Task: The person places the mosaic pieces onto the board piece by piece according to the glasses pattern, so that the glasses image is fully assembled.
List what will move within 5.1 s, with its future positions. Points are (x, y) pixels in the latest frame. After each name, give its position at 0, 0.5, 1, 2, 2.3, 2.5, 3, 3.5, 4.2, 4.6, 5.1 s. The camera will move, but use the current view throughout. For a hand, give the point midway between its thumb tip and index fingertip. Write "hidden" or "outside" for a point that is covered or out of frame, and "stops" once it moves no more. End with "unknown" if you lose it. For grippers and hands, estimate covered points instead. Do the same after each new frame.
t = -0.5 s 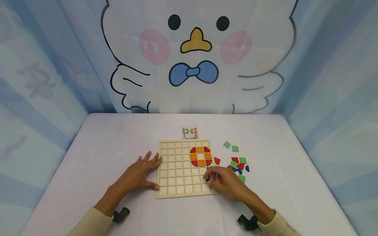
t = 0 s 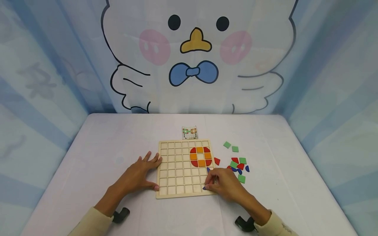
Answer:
green square tile: (227, 145) (227, 145) (227, 145) (221, 146) (210, 148) (199, 153) (186, 157) stops
green square tile: (235, 149) (235, 149) (235, 149) (235, 149) (235, 149) (235, 149) (235, 149) (235, 149) (235, 149) (234, 149) (221, 148)
right hand: (206, 185) (208, 185) (224, 154) (224, 144) (212, 147) (202, 150) (189, 155) (188, 155) (225, 145) (235, 147) (224, 146)

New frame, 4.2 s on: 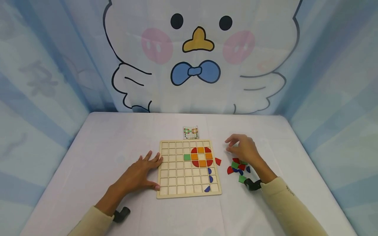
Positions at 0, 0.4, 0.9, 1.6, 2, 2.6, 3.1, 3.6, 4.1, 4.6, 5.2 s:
green square tile: (236, 149) (236, 149) (223, 149) (189, 152) (181, 156) stops
red quarter-circle tile: (218, 161) (218, 161) (218, 161) (218, 161) (218, 161) (218, 161) (218, 161) (218, 161) (219, 161) (215, 156) (192, 149)
right hand: (226, 145) (236, 148) (225, 147) (192, 150) (183, 155) (184, 156) (208, 150) (219, 158) (219, 162) (216, 157) (192, 148)

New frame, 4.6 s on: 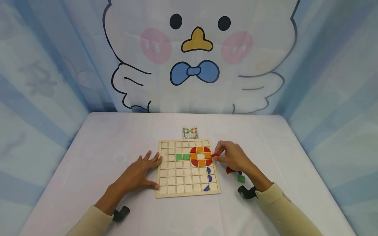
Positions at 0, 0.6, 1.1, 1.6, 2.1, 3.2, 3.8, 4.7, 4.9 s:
red quarter-circle tile: (214, 155) (191, 149) (179, 149) stops
green square tile: (243, 160) (243, 160) (243, 160) (243, 160) (243, 160) hidden (242, 160) (196, 150) (186, 150)
right hand: (215, 156) (191, 148) (179, 148) (179, 150) (183, 148) (239, 155) (242, 158) (199, 148) (189, 149)

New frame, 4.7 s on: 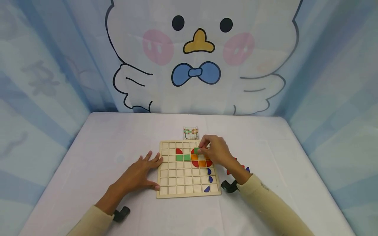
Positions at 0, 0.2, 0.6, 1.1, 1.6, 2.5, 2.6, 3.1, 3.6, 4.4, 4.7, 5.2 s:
green square tile: (197, 151) (187, 151) (173, 151) stops
red quarter-circle tile: (234, 160) (234, 160) (234, 160) (234, 160) (234, 160) (234, 160) (234, 160) (233, 157) (230, 156) (220, 151) (208, 145) (187, 149)
right hand: (200, 149) (189, 149) (176, 149) (175, 150) (192, 150) (233, 165) (234, 166) (235, 157) (231, 153) (220, 151) (208, 146) (188, 146)

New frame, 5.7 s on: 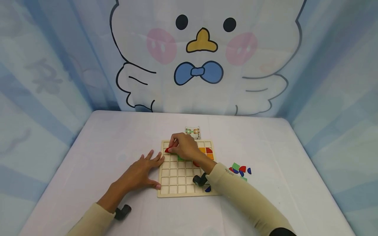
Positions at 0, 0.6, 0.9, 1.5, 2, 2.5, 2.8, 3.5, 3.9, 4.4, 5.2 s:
green square tile: (236, 167) (236, 167) (236, 167) (236, 167) (236, 167) (236, 165) (235, 166) (203, 157) (181, 157) (167, 157) (166, 157)
right hand: (171, 149) (168, 150) (170, 149) (203, 149) (231, 158) (235, 165) (234, 164) (205, 155) (182, 154) (169, 155) (177, 156)

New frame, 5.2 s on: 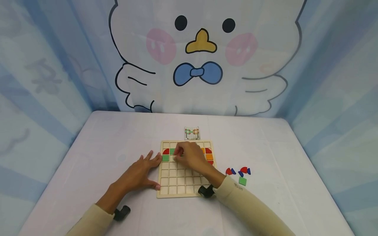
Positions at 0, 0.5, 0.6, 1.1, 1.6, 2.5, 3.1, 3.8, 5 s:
red quarter-circle tile: (229, 172) (229, 171) (229, 171) (229, 170) (225, 170) (192, 164) (166, 165) stops
right hand: (176, 157) (205, 158) (212, 158) (228, 169) (225, 169) (195, 163) (169, 164) (169, 162) (238, 166)

